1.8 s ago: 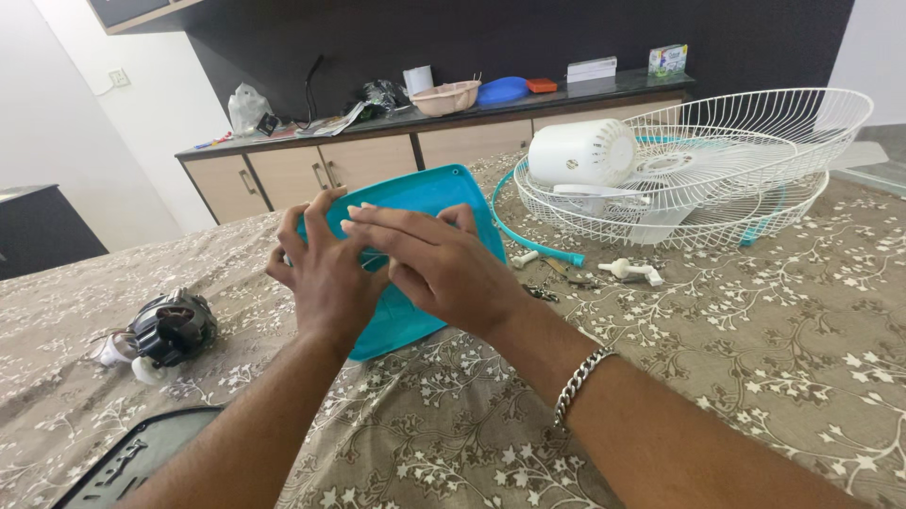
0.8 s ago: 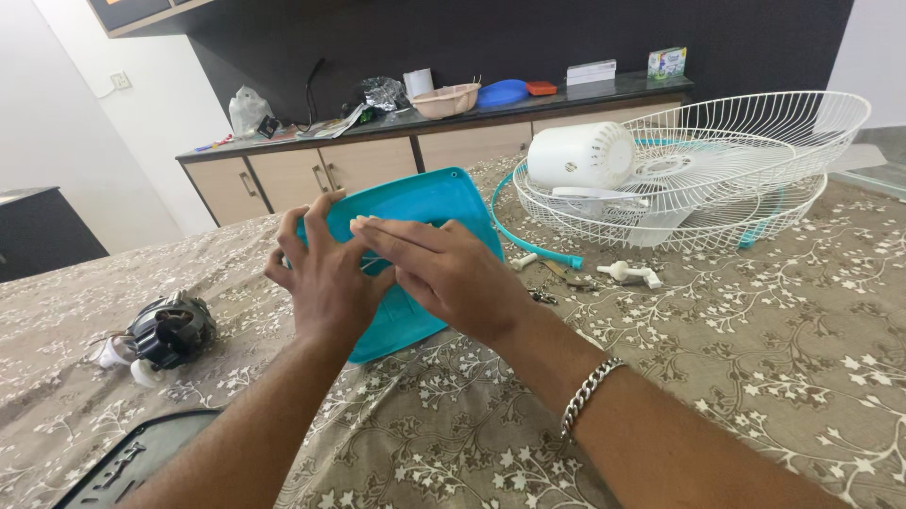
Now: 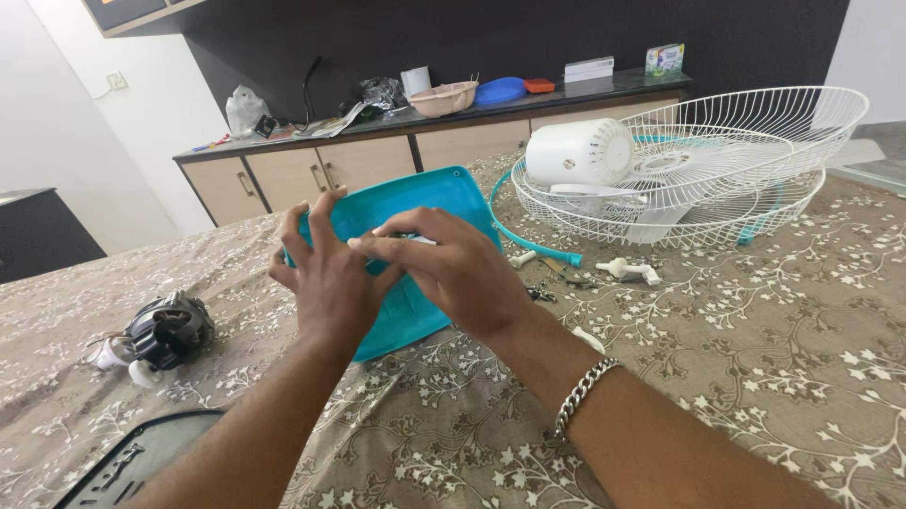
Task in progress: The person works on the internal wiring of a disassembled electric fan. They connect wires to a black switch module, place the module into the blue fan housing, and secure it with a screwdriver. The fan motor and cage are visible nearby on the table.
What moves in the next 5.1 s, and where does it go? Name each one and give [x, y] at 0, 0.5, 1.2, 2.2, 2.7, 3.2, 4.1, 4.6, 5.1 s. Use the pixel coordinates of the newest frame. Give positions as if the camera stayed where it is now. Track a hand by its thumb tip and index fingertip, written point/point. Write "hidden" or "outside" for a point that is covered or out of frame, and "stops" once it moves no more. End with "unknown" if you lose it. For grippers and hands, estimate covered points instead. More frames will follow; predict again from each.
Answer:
green-handled screwdriver: [385, 235] hidden hidden [403, 139] hidden hidden hidden [377, 281] [393, 348]
left hand: [404, 268]/[377, 248] [405, 269]/[395, 223] [401, 274]/[379, 246] [402, 278]/[387, 228] [317, 280]/[283, 260] [304, 284]/[301, 266] [273, 291]/[287, 285] [234, 424]/[223, 418] [232, 445]/[225, 442]
right hand: [393, 264]/[360, 244] [405, 270]/[367, 245] [403, 262]/[372, 246] [441, 144]/[448, 131] outside outside outside [351, 288]/[365, 309] [380, 373]/[390, 361]

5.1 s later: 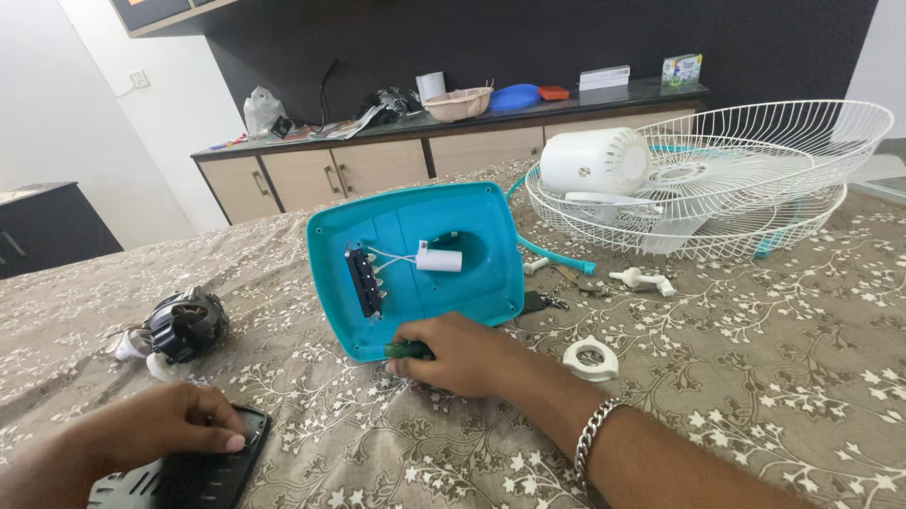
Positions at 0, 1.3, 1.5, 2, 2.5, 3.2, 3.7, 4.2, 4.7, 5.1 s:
green-handled screwdriver: [408, 349] [424, 317] [429, 301] [459, 323] [471, 339] [451, 242] [394, 294] [393, 302] [404, 302] [412, 303]
left hand: [247, 438]/[239, 435] [381, 341]/[391, 339] [365, 330]/[363, 331] [340, 281]/[323, 257] [333, 289]/[301, 267] [338, 283]/[324, 249] [365, 264]/[354, 245] [361, 257]/[365, 241] [365, 285]/[357, 242] [361, 292]/[342, 275]
right hand: [395, 373]/[404, 362] [401, 334]/[395, 326] [410, 321]/[407, 318] [457, 344]/[460, 320] [471, 368]/[470, 336] [438, 253]/[434, 252] [385, 305]/[399, 281] [372, 320]/[392, 297] [380, 316]/[394, 298] [390, 314]/[391, 316]

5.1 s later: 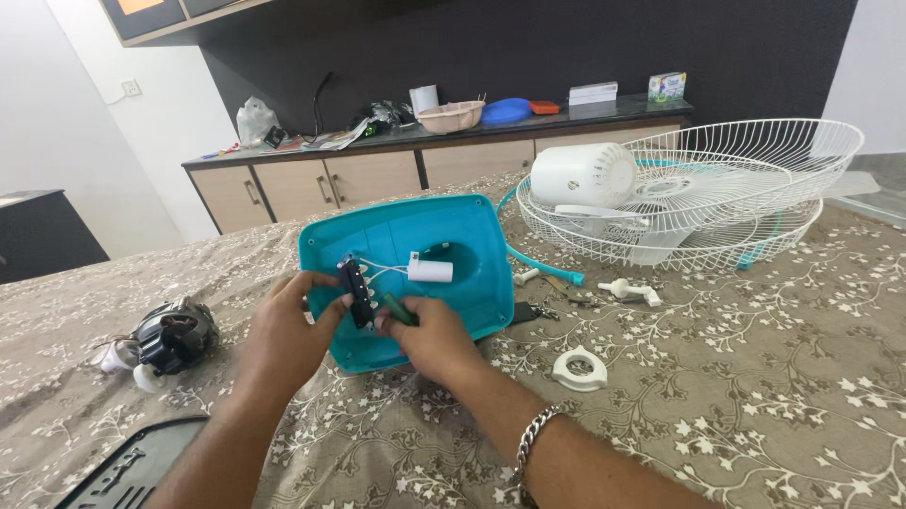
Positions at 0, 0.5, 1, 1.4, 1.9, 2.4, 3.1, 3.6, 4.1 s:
green-handled screwdriver: [401, 311] [401, 312] [399, 311] [399, 309] [404, 305] [449, 300] [458, 343] [410, 249] [389, 238]
black switch module: [355, 291] [360, 289] [363, 288] [364, 288] [366, 289] [374, 295] stops
left hand: [349, 300]/[331, 283] [352, 306]/[341, 293] [355, 307]/[344, 298] [354, 299]/[337, 280] [355, 265]/[344, 239] [358, 271]/[352, 254] stops
right hand: [378, 322]/[380, 325] [376, 324]/[385, 323] [371, 323]/[388, 321] [374, 320]/[387, 321] [380, 318]/[388, 318] [433, 344]/[457, 334] [454, 369]/[466, 360] [384, 273]/[383, 274] [363, 253]/[358, 260]

